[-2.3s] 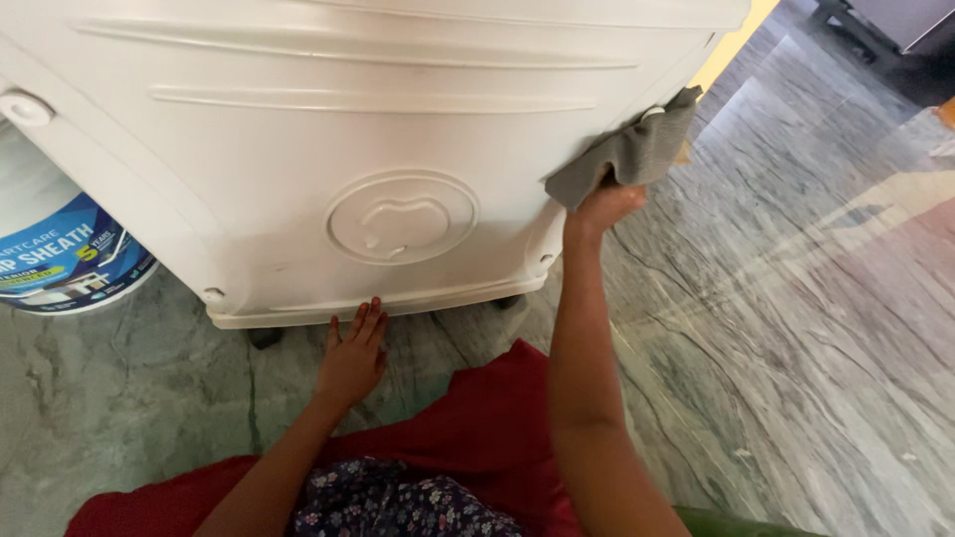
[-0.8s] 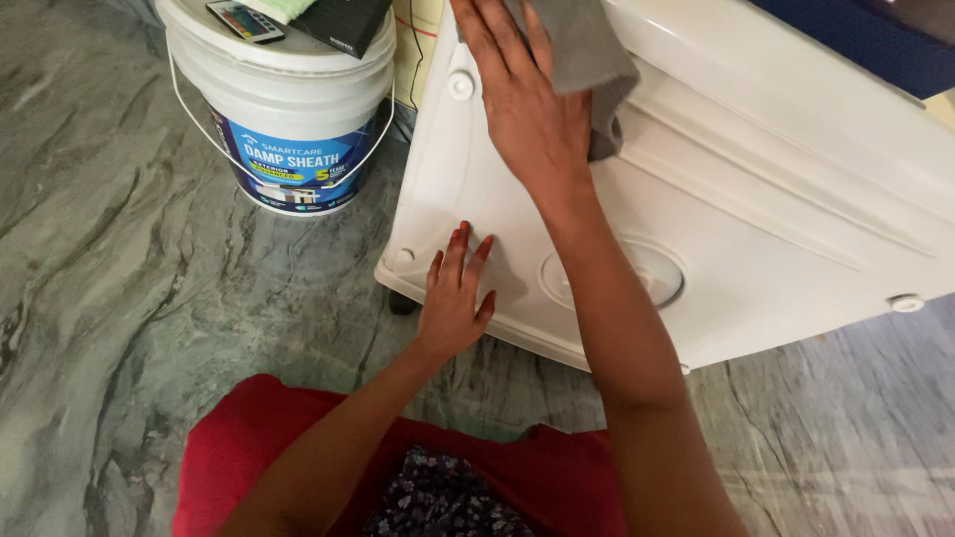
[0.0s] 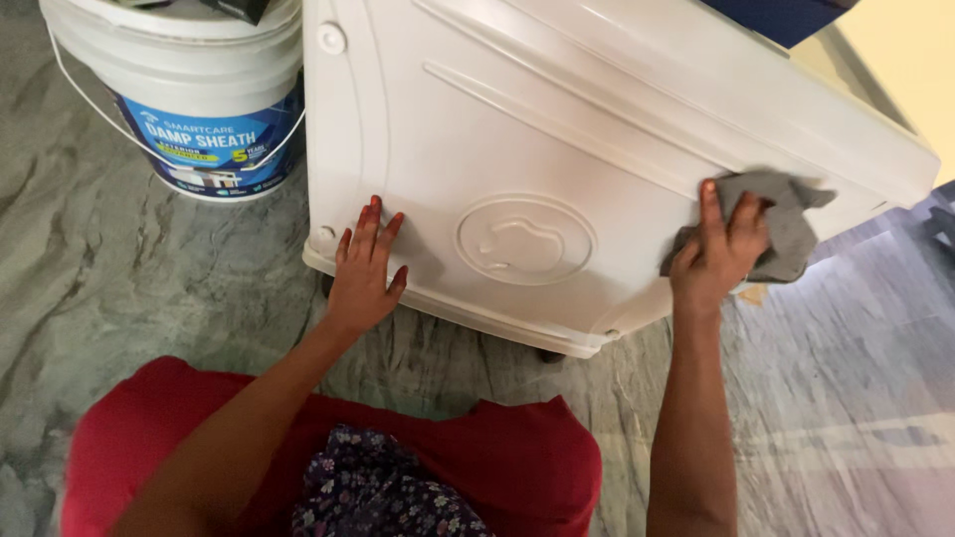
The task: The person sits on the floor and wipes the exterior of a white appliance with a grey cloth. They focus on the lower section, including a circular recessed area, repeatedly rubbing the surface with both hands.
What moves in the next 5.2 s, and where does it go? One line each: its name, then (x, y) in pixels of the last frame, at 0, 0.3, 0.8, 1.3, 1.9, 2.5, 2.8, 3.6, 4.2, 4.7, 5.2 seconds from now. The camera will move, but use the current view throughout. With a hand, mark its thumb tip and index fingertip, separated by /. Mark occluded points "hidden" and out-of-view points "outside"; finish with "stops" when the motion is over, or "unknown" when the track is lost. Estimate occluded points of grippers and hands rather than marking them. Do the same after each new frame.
grey cloth: (768, 227) (625, 159) (432, 100) (383, 245) (457, 294) (461, 318) (465, 316) (456, 337) (580, 312) (482, 245) (487, 253)
left hand: (403, 271)/(397, 215) (401, 267)/(394, 212) (379, 239)/(357, 187) (301, 184)/(266, 150) (323, 194)/(301, 162) (438, 297)/(437, 271) (451, 304)/(451, 299) (452, 310)/(447, 301) (437, 273)/(427, 227) (451, 217)/(451, 186) (465, 208)/(475, 193)
right hand: (698, 222)/(699, 188) (577, 173)/(559, 134) (404, 120)/(352, 75) (361, 260)/(340, 244) (443, 313)/(429, 297) (488, 308)/(487, 283) (490, 301)/(486, 298) (500, 300)/(486, 302) (633, 312)/(617, 287) (457, 260)/(450, 248) (473, 263)/(471, 265)

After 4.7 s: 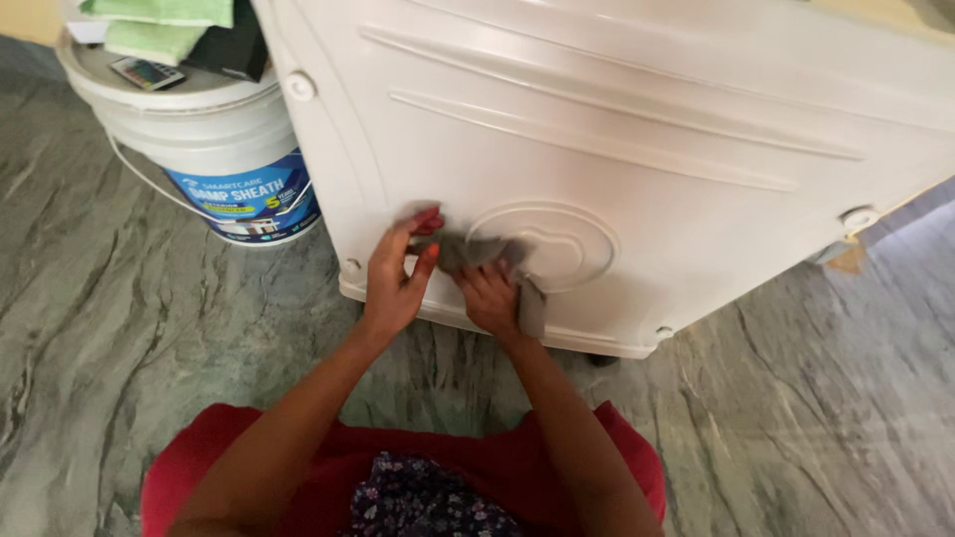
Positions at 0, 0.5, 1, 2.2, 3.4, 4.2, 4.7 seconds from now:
grey cloth: (486, 265) (500, 269) (534, 255) (489, 222) (524, 273) (504, 296) (511, 300)
left hand: (440, 247)/(436, 213) (457, 233)/(465, 216) (458, 244)/(468, 218) (432, 246)/(408, 176) (454, 248)/(433, 180) (439, 249)/(446, 198) (450, 255)/(457, 210)
right hand: (469, 280)/(460, 268) (486, 281)/(484, 283) (502, 261)/(523, 254) (477, 246)/(470, 230) (497, 259)/(519, 238) (465, 292)/(484, 282) (498, 285)/(518, 275)

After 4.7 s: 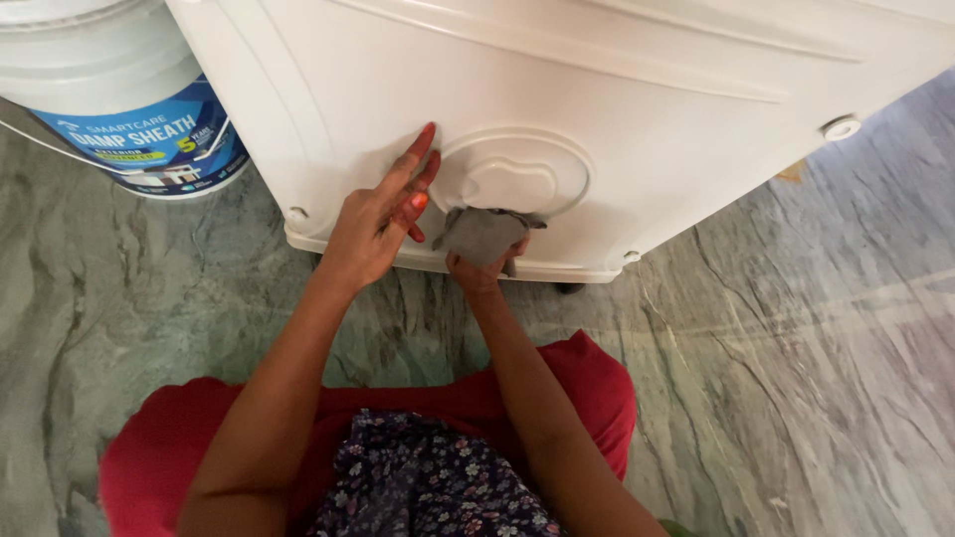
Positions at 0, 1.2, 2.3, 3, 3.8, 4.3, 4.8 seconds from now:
grey cloth: (483, 237) (556, 226) (520, 157) (563, 188) (545, 172) (555, 179) (541, 166)
left hand: (422, 193)/(424, 138) (422, 190)/(417, 128) (436, 202)/(430, 154) (519, 298)/(504, 262) (516, 199)/(483, 158) (561, 244)/(535, 205) (529, 190)/(516, 157)
right hand: (468, 222)/(490, 209) (515, 215)/(546, 210) (549, 157)/(562, 150) (541, 205)/(549, 189) (561, 201)/(568, 180) (558, 210)/(556, 198) (574, 206)/(574, 187)

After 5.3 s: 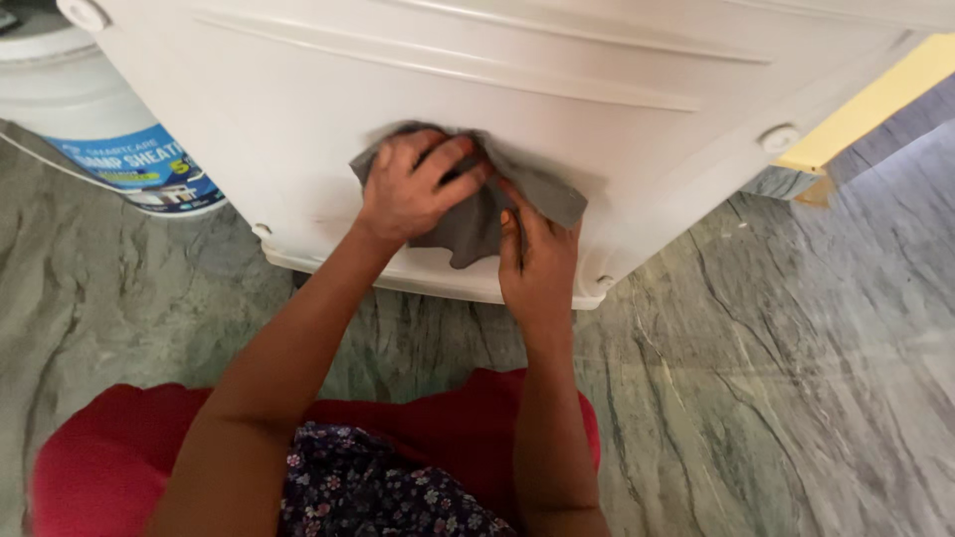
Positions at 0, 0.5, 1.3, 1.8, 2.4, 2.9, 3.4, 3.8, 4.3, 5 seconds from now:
grey cloth: (477, 197) (421, 190) (472, 180) (512, 220) (407, 186) (388, 194) (485, 193) (472, 190) (405, 185) (451, 176)
left hand: (462, 176)/(480, 166) (376, 206)/(359, 192) (446, 166)/(466, 143) (519, 220)/(537, 209) (363, 205)/(355, 193) (361, 206)/(339, 187) (480, 180)/(497, 166) (465, 183)/(477, 166) (356, 200)/(347, 184) (403, 169)/(415, 150)
right hand: (508, 218)/(507, 195) (414, 235)/(408, 217) (428, 225)/(474, 204) (423, 249)/(454, 224) (380, 243)/(393, 202) (378, 234)/(377, 199) (437, 225)/(478, 202) (422, 229)/(477, 195) (378, 229)/(382, 198) (422, 218)/(452, 187)

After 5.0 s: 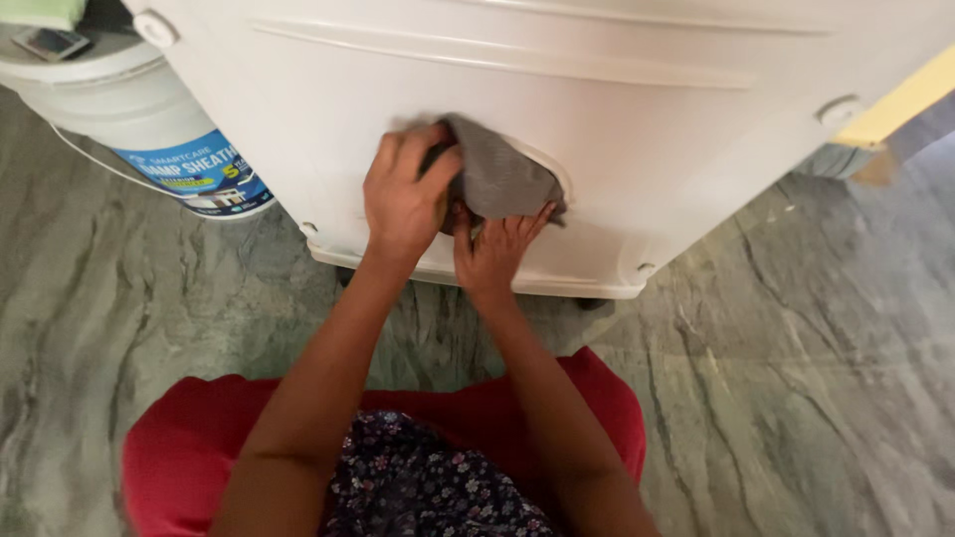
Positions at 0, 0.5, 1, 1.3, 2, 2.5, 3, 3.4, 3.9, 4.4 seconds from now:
grey cloth: (492, 175) (539, 204) (451, 194) (447, 212) (441, 202) (490, 218) (421, 209) (529, 244) (456, 220) (478, 244)
left hand: (446, 170)/(458, 151) (554, 201)/(574, 182) (396, 201)/(381, 179) (424, 225)/(390, 207) (366, 200)/(368, 170) (374, 200)/(384, 184) (359, 212)/(368, 214) (368, 196)/(375, 186) (370, 201)/(380, 189) (377, 201)/(382, 188)
right hand: (463, 217)/(493, 185) (459, 243)/(498, 220) (426, 227)/(449, 214) (440, 232)/(459, 204) (421, 215)/(453, 191) (459, 211)/(509, 182) (435, 177)/(431, 177) (536, 223)/(548, 226) (446, 234)/(464, 211) (464, 251)/(494, 228)

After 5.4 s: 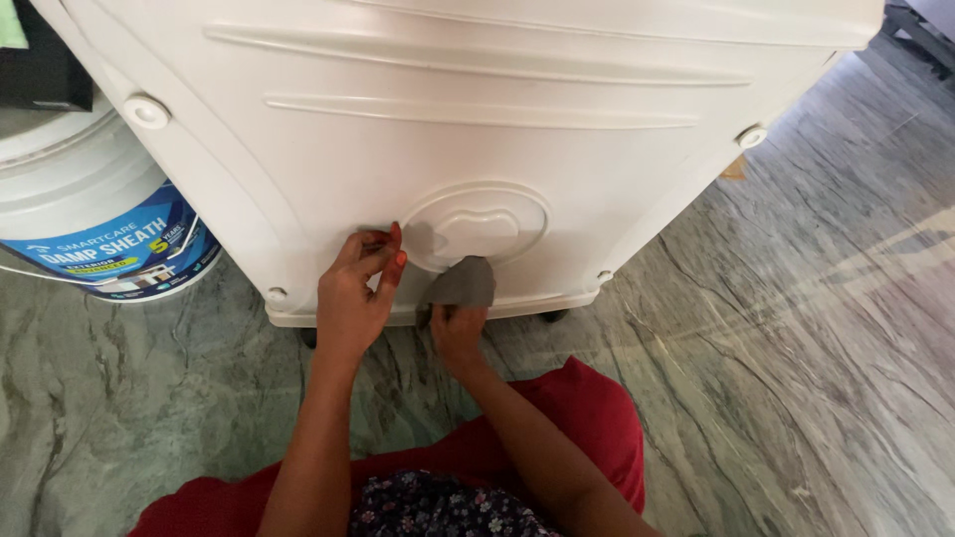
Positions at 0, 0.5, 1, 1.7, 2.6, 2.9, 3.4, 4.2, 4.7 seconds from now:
grey cloth: (461, 285) (450, 273) (446, 273) (455, 275) (527, 241) (475, 268) (488, 236) (507, 223) (534, 246)
left hand: (402, 253)/(402, 242) (402, 256)/(401, 246) (403, 254)/(401, 244) (403, 254)/(400, 247) (403, 250)/(404, 240) (389, 245)/(395, 235) (380, 245)/(391, 239) (386, 241)/(394, 233) (395, 250)/(399, 242)
right hand: (440, 293)/(455, 274) (433, 292)/(460, 269) (426, 291)/(453, 266) (446, 285)/(453, 267) (465, 240)/(503, 207) (415, 277)/(427, 242) (443, 238)/(441, 225) (525, 196)/(524, 198) (556, 235)/(570, 219)

